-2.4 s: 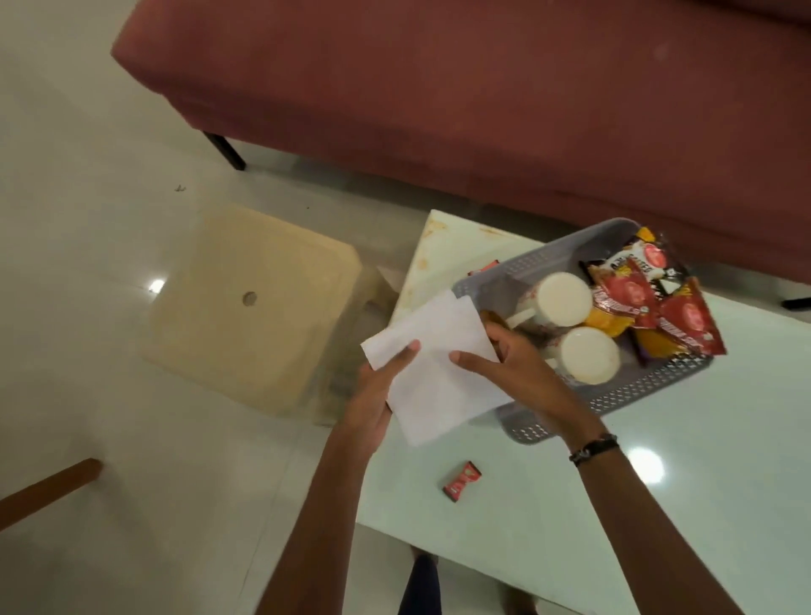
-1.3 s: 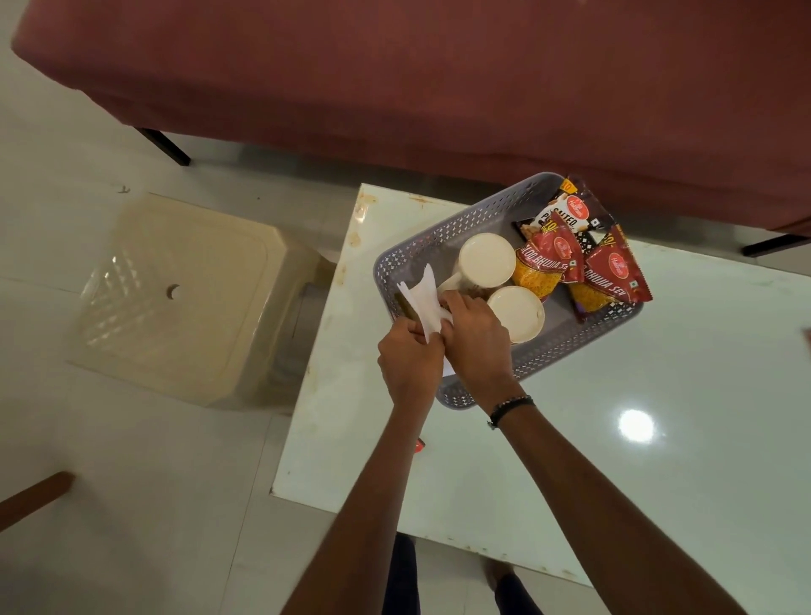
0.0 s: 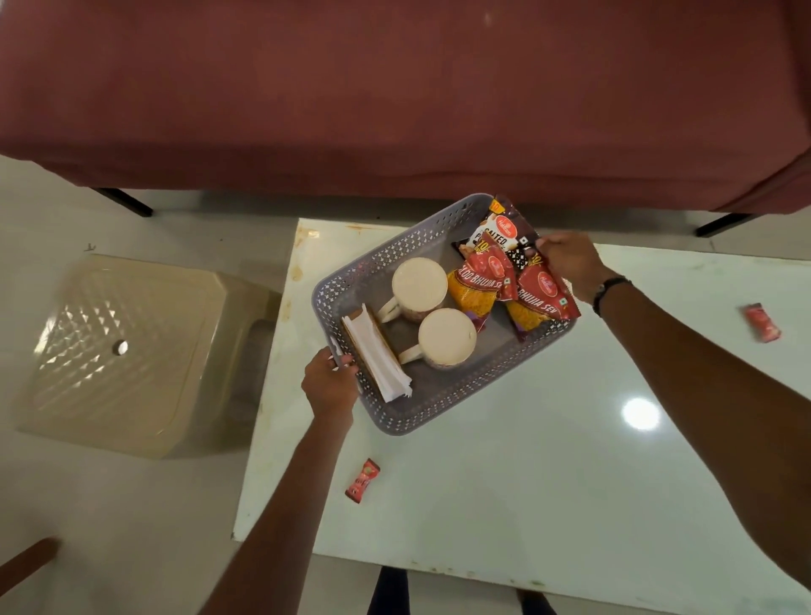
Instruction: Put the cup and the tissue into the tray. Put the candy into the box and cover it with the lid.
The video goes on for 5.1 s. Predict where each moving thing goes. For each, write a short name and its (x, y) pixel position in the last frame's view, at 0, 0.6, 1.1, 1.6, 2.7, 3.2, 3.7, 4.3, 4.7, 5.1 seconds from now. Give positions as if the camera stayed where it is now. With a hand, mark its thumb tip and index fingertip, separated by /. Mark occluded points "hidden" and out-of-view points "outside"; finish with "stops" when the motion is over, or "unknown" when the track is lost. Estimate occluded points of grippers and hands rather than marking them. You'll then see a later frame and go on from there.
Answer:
white tissue: (376, 355) (516, 386) (553, 439) (523, 426) stops
gray plastic tray: (444, 313) (631, 374) (668, 448) (639, 436) (612, 434) stops
clear plastic box: hidden outside outside outside outside outside outside outside outside (808, 437)
left hand: (354, 356)/(347, 358) (482, 388)/(483, 362) (528, 437)/(529, 407) (505, 420)/(503, 391) (623, 434)/(626, 400) outside outside outside outside outside/(796, 426)
right hand: (538, 240)/(527, 250) (809, 339)/(783, 342) outside/(806, 446) (789, 439)/(769, 440) outside outside outside outside outside outside

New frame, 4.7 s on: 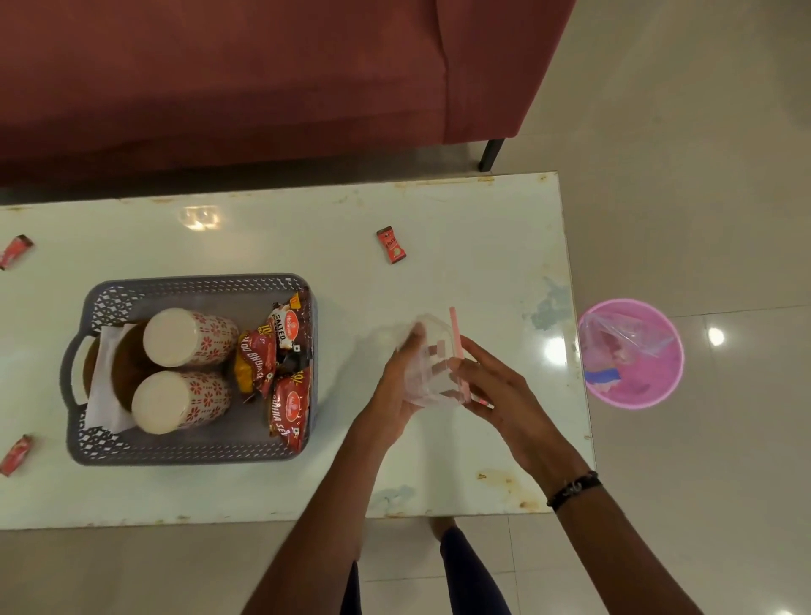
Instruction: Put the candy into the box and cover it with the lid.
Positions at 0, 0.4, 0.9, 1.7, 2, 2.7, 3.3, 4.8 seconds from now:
clear plastic box: (431, 363) (404, 343) (403, 331) stops
pink lid: (459, 354) (495, 326) (509, 297) stops
red wrapped candy: (15, 455) (15, 455) (15, 455) (15, 455) (15, 455) (15, 455) (15, 455) (23, 376)
red wrapped candy: (15, 251) (15, 251) (15, 251) (15, 251) (15, 251) (15, 251) (15, 251) (17, 341)
red wrapped candy: (392, 245) (392, 245) (392, 245) (392, 245) (390, 245) (411, 344) (396, 336) (396, 336)
red wrapped candy: (479, 398) (479, 398) (479, 398) (416, 328) (417, 327) (421, 337) stops
left hand: (425, 321)/(440, 333) (405, 337)/(398, 335) (405, 334)/(396, 332) (373, 291)/(364, 278) (388, 250)/(371, 246) (417, 327)/(401, 332) (68, 402)/(68, 399) outside
right hand: (455, 362)/(454, 334) (502, 345)/(494, 332) (520, 323)/(522, 327) (407, 338)/(419, 333) (416, 337)/(414, 333) (439, 323)/(432, 321) (134, 375)/(133, 376) (12, 339)/(26, 351)

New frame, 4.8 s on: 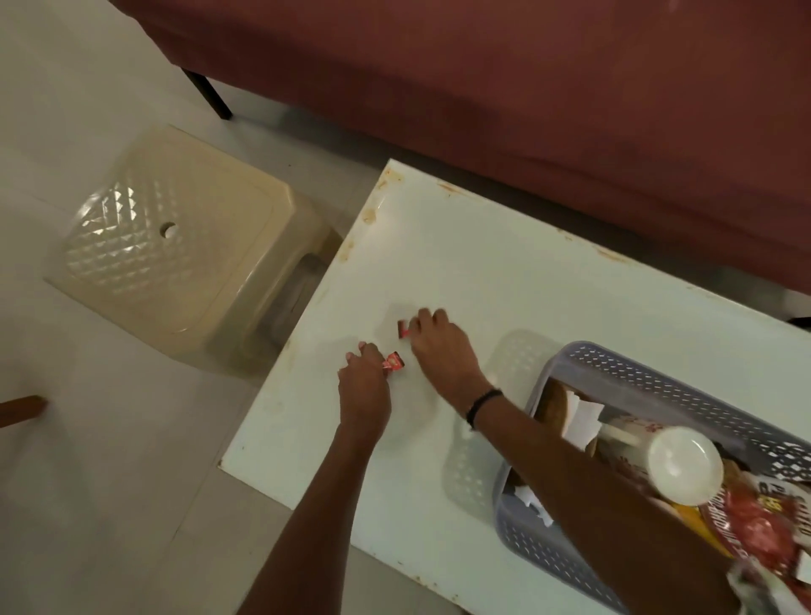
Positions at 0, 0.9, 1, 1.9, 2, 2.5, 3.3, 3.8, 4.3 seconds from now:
red wrapped candy: (390, 364) (801, 545) outside outside outside outside hidden hidden hidden
red wrapped candy: (407, 328) outside outside outside outside outside hidden hidden hidden
left hand: (373, 362)/(366, 346) outside/(809, 553) outside outside outside outside outside outside outside
right hand: (433, 337)/(426, 350) outside outside outside outside outside outside outside outside

